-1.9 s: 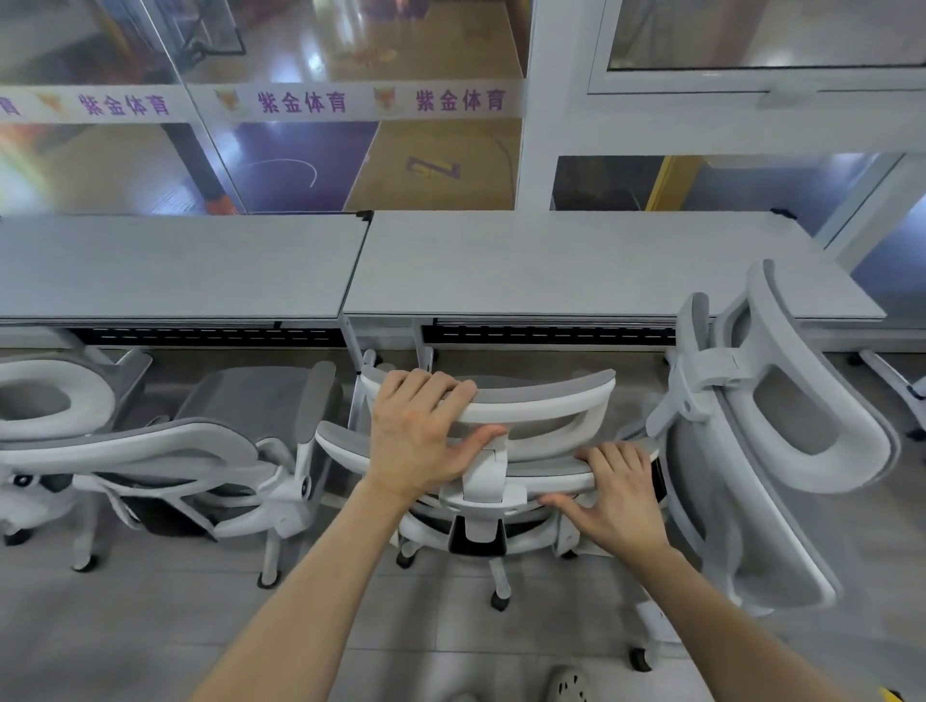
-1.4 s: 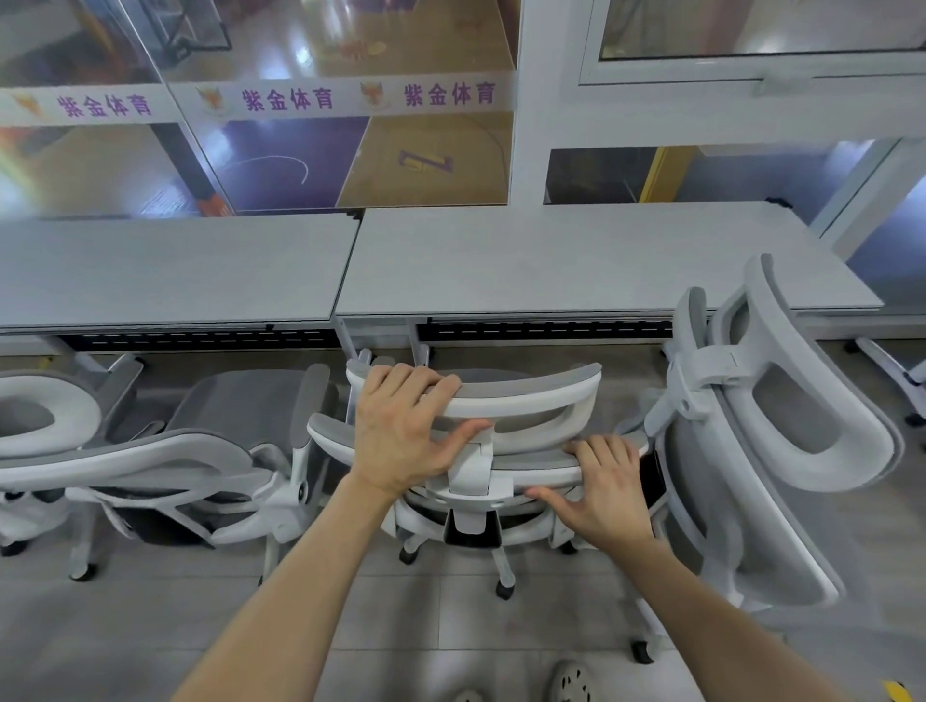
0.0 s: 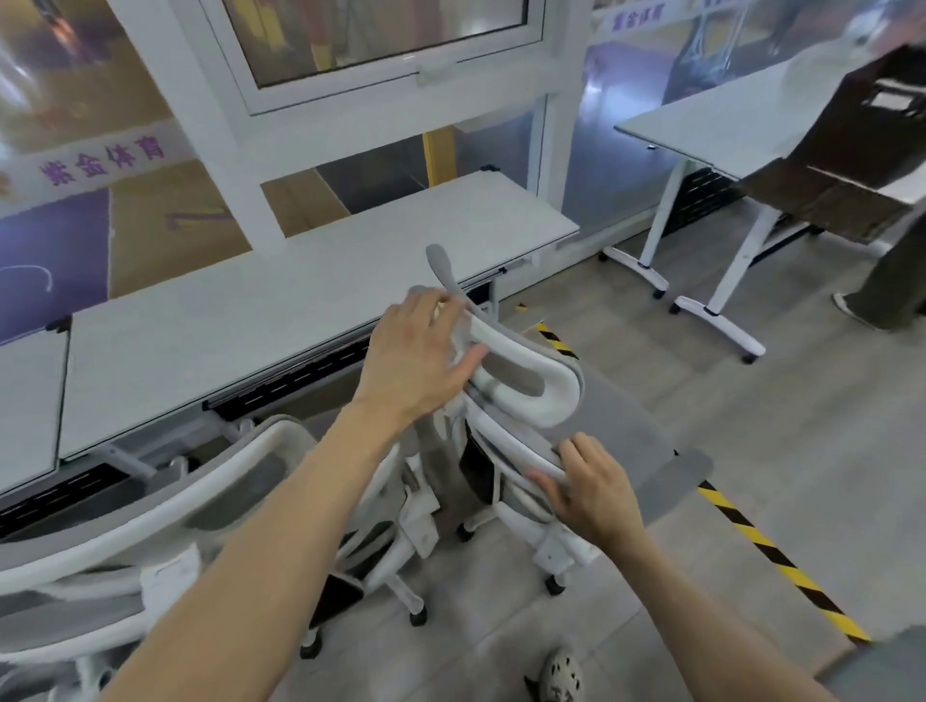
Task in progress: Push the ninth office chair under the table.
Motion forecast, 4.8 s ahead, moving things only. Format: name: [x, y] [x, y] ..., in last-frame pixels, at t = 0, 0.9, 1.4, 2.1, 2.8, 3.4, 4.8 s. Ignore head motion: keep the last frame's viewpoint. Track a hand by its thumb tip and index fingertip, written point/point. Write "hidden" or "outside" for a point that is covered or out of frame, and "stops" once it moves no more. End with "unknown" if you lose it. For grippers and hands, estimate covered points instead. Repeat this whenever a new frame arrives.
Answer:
white and grey office chair: [532, 441] [589, 408] [567, 378] [583, 355] [618, 360] [614, 357] [608, 345]
left hand: [478, 341]/[453, 306] [625, 335]/[561, 314] [609, 294]/[571, 284] [631, 264]/[595, 261] [691, 260]/[651, 270] [688, 254]/[651, 263] [452, 418]/[418, 412]
right hand: [533, 464]/[563, 467] [666, 417]/[697, 407] [629, 371]/[657, 340] [644, 335]/[660, 309] [687, 333]/[694, 305] [690, 326]/[695, 299] [550, 373]/[538, 347]

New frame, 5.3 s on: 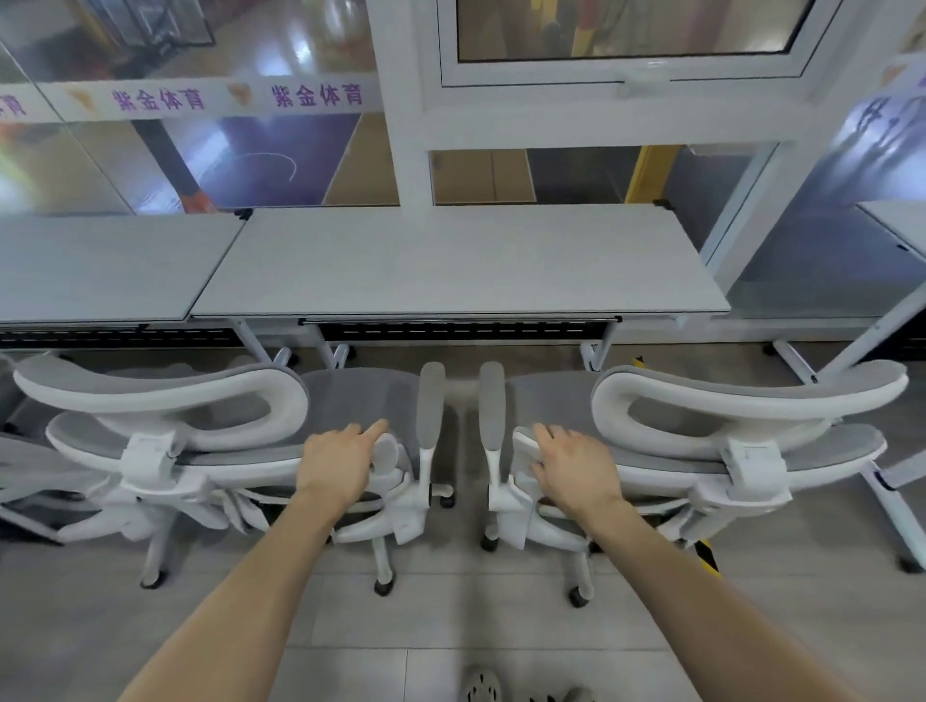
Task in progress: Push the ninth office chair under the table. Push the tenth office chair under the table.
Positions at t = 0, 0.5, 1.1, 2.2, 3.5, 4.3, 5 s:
left hand: [358, 451]/[382, 414] [360, 447]/[386, 412] [359, 454]/[383, 420] [421, 507]/[409, 482] unknown
right hand: [546, 482]/[548, 457] [544, 465]/[544, 448] [544, 466]/[545, 449] [513, 461]/[513, 438] unknown

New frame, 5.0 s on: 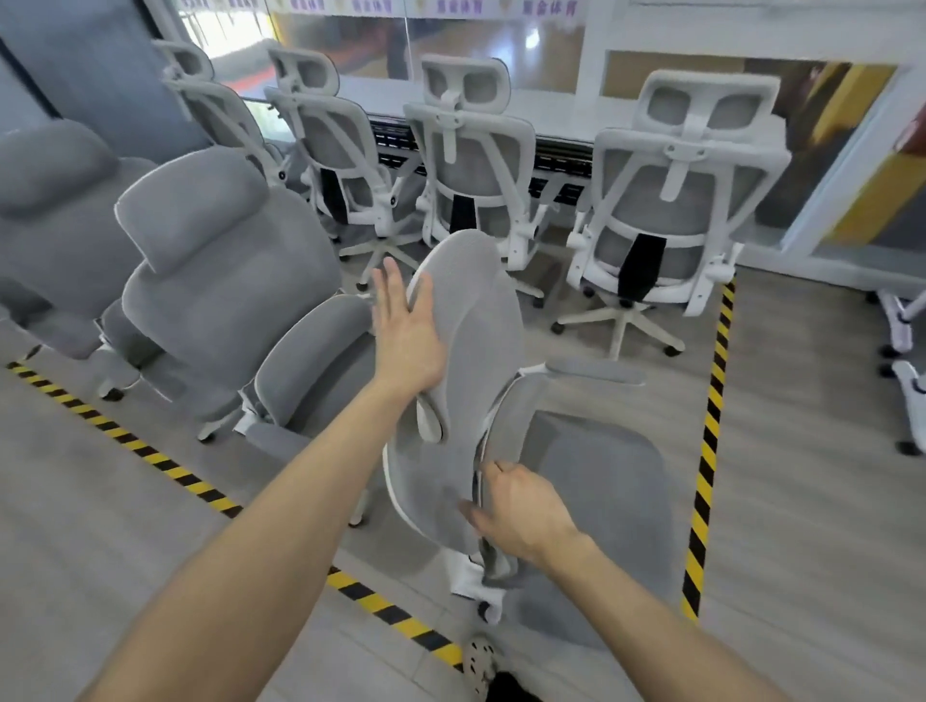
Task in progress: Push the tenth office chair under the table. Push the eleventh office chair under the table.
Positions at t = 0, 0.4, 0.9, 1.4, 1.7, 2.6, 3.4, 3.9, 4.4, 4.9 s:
white and grey office chair: [514, 449] [536, 522] [515, 524] [524, 527] [556, 521] [581, 524] [574, 526] [584, 542] [607, 513] [607, 513]
left hand: [411, 341]/[420, 275] [520, 437]/[507, 428] [519, 444]/[467, 427] [521, 445]/[506, 402] [562, 448]/[540, 411] [577, 443]/[553, 408] [578, 449]/[552, 403] [562, 439]/[555, 389] [266, 449]/[275, 421] [107, 360]/[116, 347]
right hand: [464, 496]/[485, 472] [472, 579]/[492, 558] [564, 595]/[583, 569] [532, 557]/[602, 492] [566, 561]/[629, 495] [584, 554]/[645, 481] [577, 551]/[639, 480] [577, 566]/[600, 523] [368, 519]/[396, 498] [188, 400]/[214, 395]

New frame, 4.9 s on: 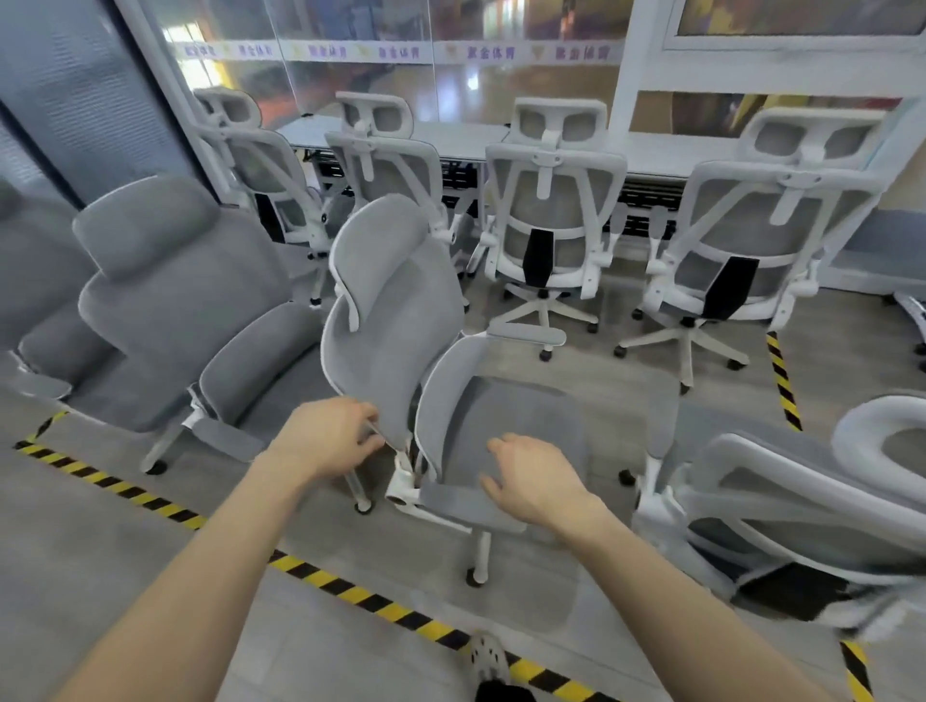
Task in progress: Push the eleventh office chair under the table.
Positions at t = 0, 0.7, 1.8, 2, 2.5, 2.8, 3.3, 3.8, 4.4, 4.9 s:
white and grey office chair: [441, 398] [432, 374] [418, 369] [424, 360] [434, 370] [434, 379] [452, 399] [480, 416] [487, 422] [487, 424]
left hand: [385, 434]/[376, 418] [341, 284]/[358, 251] [343, 256]/[344, 234] [358, 254]/[368, 238] [374, 276]/[368, 253] [385, 282]/[377, 260] [394, 301]/[378, 275] [427, 317]/[408, 291] [449, 328]/[427, 300] [449, 331]/[425, 305]
right hand: [486, 470]/[500, 460] [316, 370]/[356, 364] [341, 338]/[353, 330] [386, 343]/[396, 339] [387, 338]/[415, 308] [400, 344]/[436, 312] [400, 366]/[446, 334] [433, 386]/[483, 355] [456, 401]/[503, 363] [457, 407]/[503, 366]

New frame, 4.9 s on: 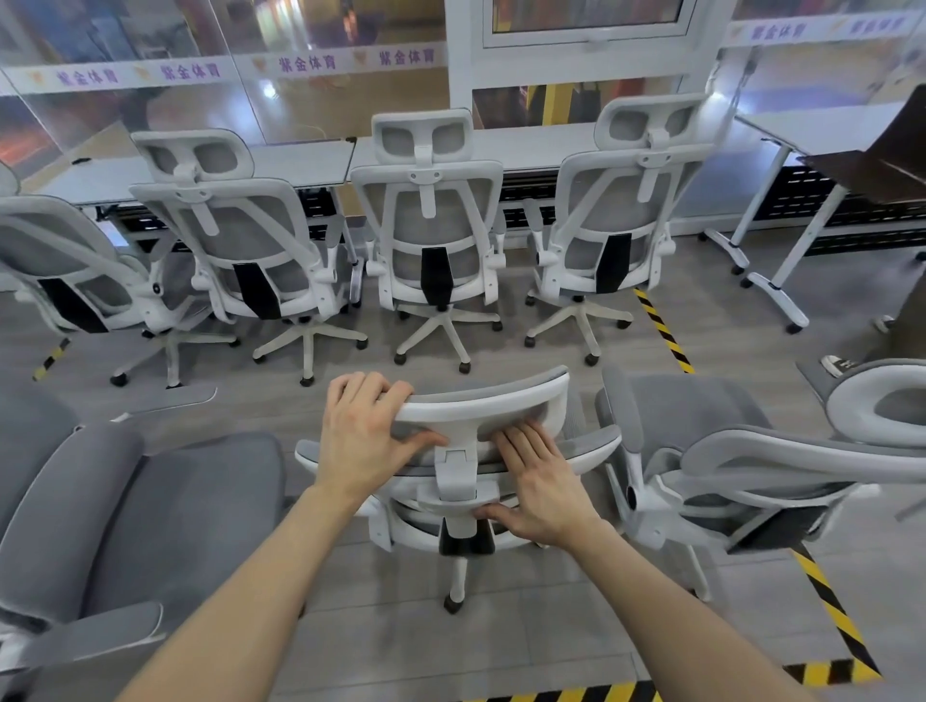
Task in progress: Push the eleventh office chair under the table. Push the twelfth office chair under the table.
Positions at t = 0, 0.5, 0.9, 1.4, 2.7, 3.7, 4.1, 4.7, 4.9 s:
white and grey office chair: [80, 514] [80, 514] [80, 514] [80, 514] [80, 514] [46, 514] [74, 492] [109, 472] [94, 475]
left hand: [448, 429]/[400, 403] [447, 436]/[400, 405] [444, 434]/[398, 399] [374, 433]/[353, 386] outside outside outside outside outside
right hand: [475, 506]/[501, 434] [471, 512]/[500, 439] [468, 508]/[497, 437] [473, 506]/[495, 432] outside outside outside [60, 493]/[72, 480] outside/[11, 455]

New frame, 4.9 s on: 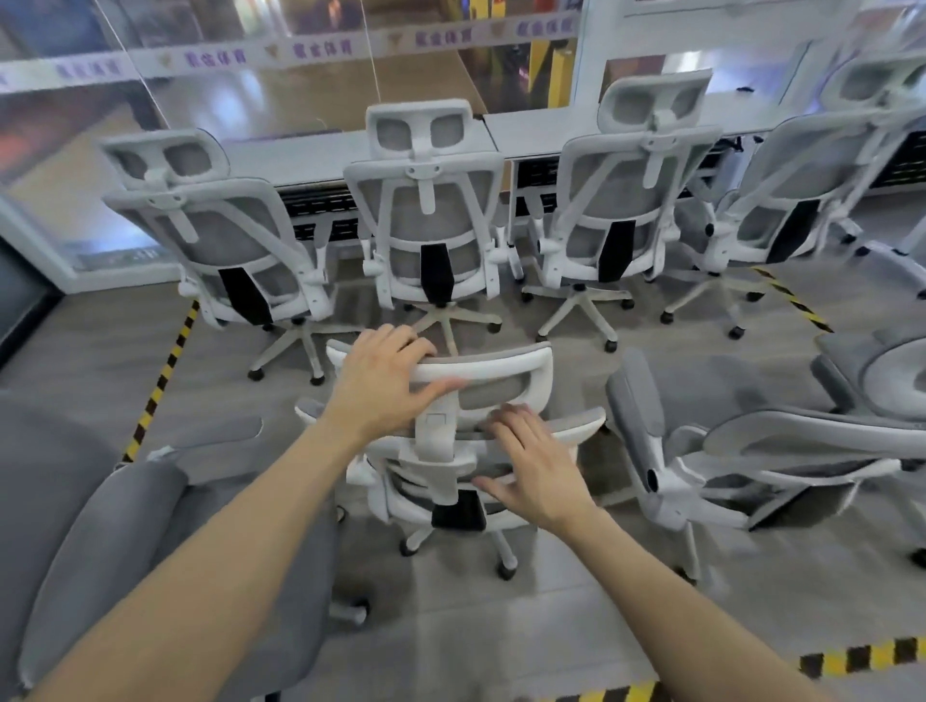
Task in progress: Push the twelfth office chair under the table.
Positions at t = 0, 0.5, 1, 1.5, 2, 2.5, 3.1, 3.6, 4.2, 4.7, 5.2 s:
white and grey office chair: [760, 456] [760, 456] [760, 456] [760, 456] [760, 456] [760, 456] [760, 456] [780, 433] [768, 449] [751, 453] [753, 453]
white and grey office chair: [451, 456] [466, 458] [473, 469] [481, 483] [485, 489] [482, 490] [478, 494] [485, 481] stops
left hand: [457, 379]/[426, 362] [464, 388]/[433, 362] [495, 404]/[447, 388] [516, 430]/[467, 417] [520, 443]/[470, 427] [519, 447]/[468, 429] [655, 387]/[620, 380] outside outside outside outside
right hand: [474, 478]/[490, 429] [480, 475]/[499, 404] [506, 497]/[516, 421] [529, 522]/[536, 440] [531, 534]/[541, 453] [528, 538]/[538, 454] [737, 509]/[739, 498] outside outside outside outside

